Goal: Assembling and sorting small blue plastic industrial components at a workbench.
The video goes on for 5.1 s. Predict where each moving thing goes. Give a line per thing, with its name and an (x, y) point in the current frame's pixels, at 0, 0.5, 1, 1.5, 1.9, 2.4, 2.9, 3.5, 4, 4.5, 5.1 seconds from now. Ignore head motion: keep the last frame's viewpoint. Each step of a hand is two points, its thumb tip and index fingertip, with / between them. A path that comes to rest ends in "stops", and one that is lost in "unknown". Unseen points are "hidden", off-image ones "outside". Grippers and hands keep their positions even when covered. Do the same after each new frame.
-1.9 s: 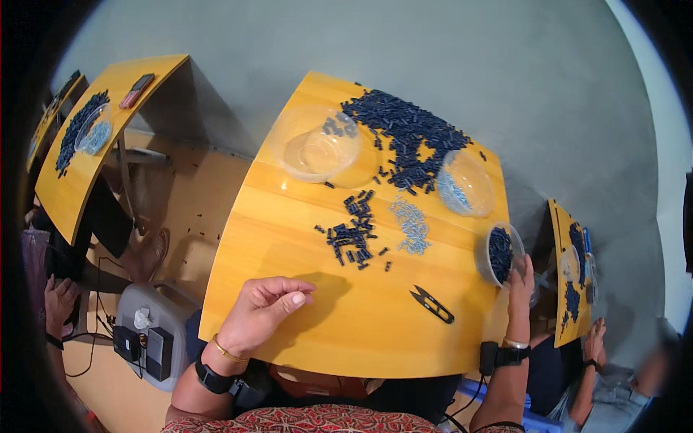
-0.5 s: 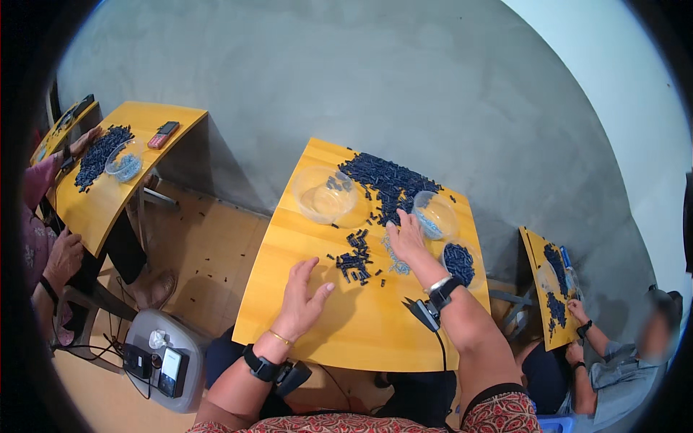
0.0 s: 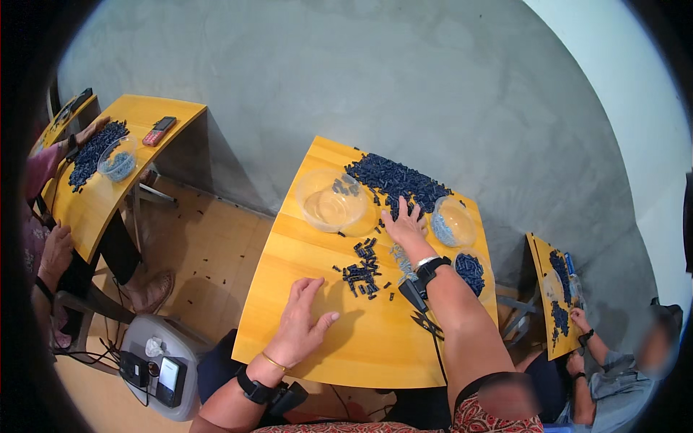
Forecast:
small heap of dark blue parts: (363, 271) (363, 271) (356, 271) (346, 276) (349, 288) (355, 283) (352, 279) (347, 263) (342, 285) (344, 289) (349, 285)
left hand: (334, 319)/(318, 284) (325, 311)/(299, 268) (352, 288)/(317, 234) (354, 307)/(330, 240) (352, 315)/(336, 245) (345, 325)/(338, 251) (341, 313)/(334, 251) (340, 308)/(337, 254) (350, 275)/(319, 229) (357, 285)/(335, 235) (324, 306)/(292, 271)
right hand: (385, 214)/(403, 202) (371, 220)/(380, 208) (356, 239)/(361, 226) (343, 265)/(341, 248) (349, 272)/(345, 250) (351, 307)/(369, 277) (339, 297)/(361, 268) (334, 285)/(352, 262) (348, 232)/(355, 212) (342, 258)/(341, 236) (370, 352)/(374, 329)

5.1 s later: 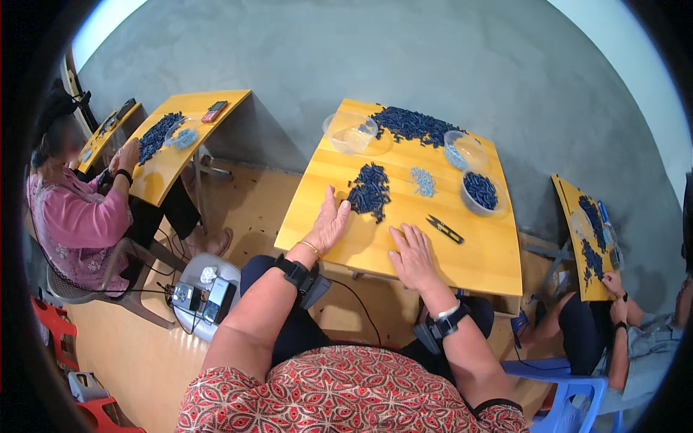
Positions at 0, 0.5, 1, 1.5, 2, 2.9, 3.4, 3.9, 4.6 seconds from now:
empty clear plastic bowl: (352, 133) (352, 133) (352, 133) (352, 133) (352, 133) (352, 133) (348, 138) (355, 149) (353, 144)
left hand: (349, 206)/(327, 188) (335, 224)/(327, 191) (352, 203)/(336, 184) (375, 236)/(347, 201) (359, 191)/(335, 170) (365, 196)/(346, 172) (369, 202)/(350, 175) (358, 200)/(351, 180) (355, 205)/(343, 179)
right hand: (391, 254)/(394, 232) (390, 250)/(392, 231) (390, 254)/(392, 233) (388, 255)/(390, 234) (389, 258)/(392, 236) (369, 179)/(377, 160) (364, 165)/(358, 159) (385, 170)/(370, 163) (358, 186)/(372, 171)

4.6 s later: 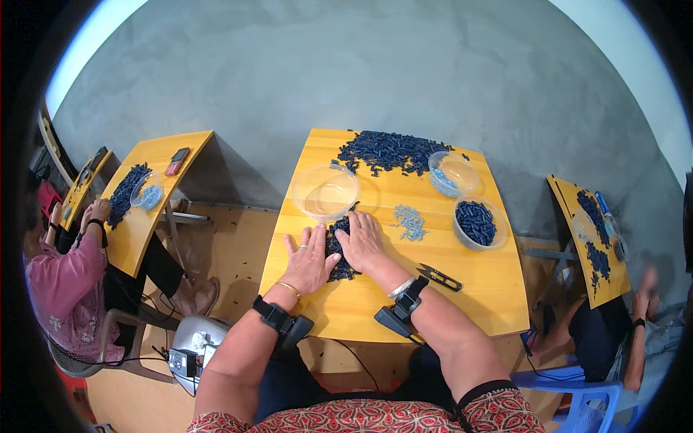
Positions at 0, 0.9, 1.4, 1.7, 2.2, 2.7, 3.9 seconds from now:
black thread snips: (440, 278) (440, 278) (440, 278) (440, 278) (450, 267) stops
left hand: (336, 258)/(318, 229) (342, 260)/(317, 229) (338, 250)/(318, 222) (333, 253)/(312, 227) (338, 299)/(301, 265) (336, 288)/(291, 251) (337, 259)/(316, 227)
right hand: (336, 234)/(351, 213) (349, 219)/(350, 199) (350, 255)/(359, 225) (339, 276)/(352, 241) (447, 275)/(448, 264) (372, 294)/(374, 272) (339, 304)/(338, 274)

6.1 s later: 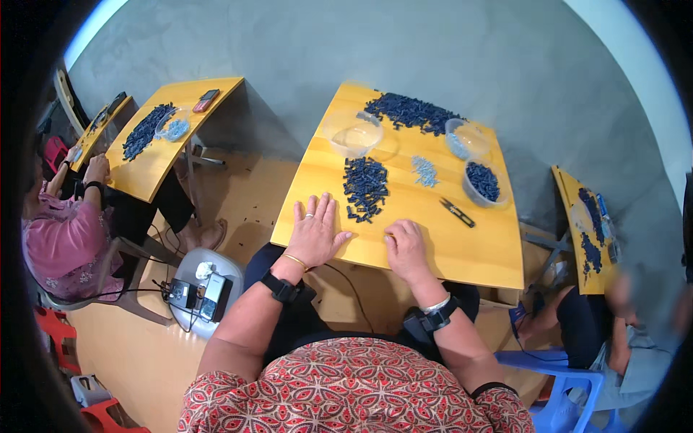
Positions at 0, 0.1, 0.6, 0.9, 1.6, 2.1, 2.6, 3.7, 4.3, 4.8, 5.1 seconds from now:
dark blue plastic sleeve: hidden hidden hidden hidden hidden (347, 216) (348, 217) (384, 261) (407, 265) (410, 257) (398, 242)
pinch of light blue pins: hidden hidden hidden hidden hidden hidden hidden (416, 248) (416, 262) (417, 254) (440, 230)
right hand: (386, 240)/(387, 234) (379, 240)/(380, 236) (425, 191)/(424, 190) (416, 184)/(412, 180) (418, 186)/(414, 183) (430, 184)/(429, 183) (415, 185)/(413, 184) (428, 247)/(421, 243) (415, 265)/(417, 259) (415, 256)/(417, 250) (435, 232)/(433, 230)

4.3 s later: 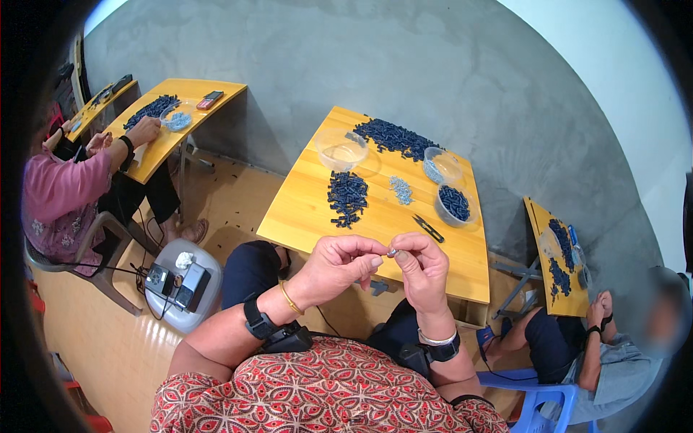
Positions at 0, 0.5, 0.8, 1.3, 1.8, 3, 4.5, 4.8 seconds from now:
dark blue plastic sleeve: (387, 253) (389, 251) (378, 242) (366, 232) (372, 257) (374, 254) (376, 257) (372, 253)
pinch of light blue pins: (394, 252) (395, 249) (416, 238) (405, 248) (401, 246) (388, 254) (384, 261) (380, 257)
left hand: (376, 260)/(386, 256) (386, 257)/(389, 253) (385, 247)/(383, 251) (362, 235)/(365, 231) (365, 258)/(378, 256) (368, 262)/(375, 253) (367, 261)/(372, 258) (365, 258)/(370, 256)
right hand: (393, 255)/(395, 250) (393, 251)/(395, 246) (412, 239)/(410, 238) (404, 251)/(403, 250) (402, 251)/(401, 247) (386, 257)/(388, 254) (385, 261)/(382, 253) (386, 265)/(381, 255)

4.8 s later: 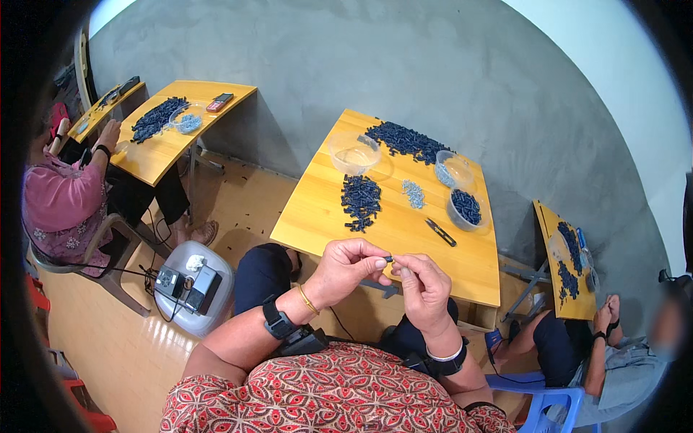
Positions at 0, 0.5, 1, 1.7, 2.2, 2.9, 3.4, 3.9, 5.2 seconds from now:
dark blue plastic sleeve: (388, 259) (365, 266) (339, 251) (355, 250) (370, 261) (375, 270) (374, 272) (375, 265) (376, 273)
dark blue plastic sleeve: hidden hidden (374, 223) (381, 230) (381, 264) (381, 275) (381, 276) (380, 269) (375, 279)
left hand: (381, 264)/(386, 262) (361, 268)/(364, 268) (334, 253)/(338, 253) (350, 252)/(354, 251) (361, 261)/(372, 259) (367, 270)/(377, 268) (369, 274)/(376, 271) (368, 266)/(375, 265) (370, 272)/(377, 271)
right hand: (402, 271)/(398, 262) (378, 277)/(372, 268) (378, 229)/(376, 224) (387, 235)/(389, 234) (386, 272)/(389, 268) (387, 281)/(391, 277) (386, 283)/(384, 279) (382, 279)/(383, 274) (378, 278)/(380, 274)

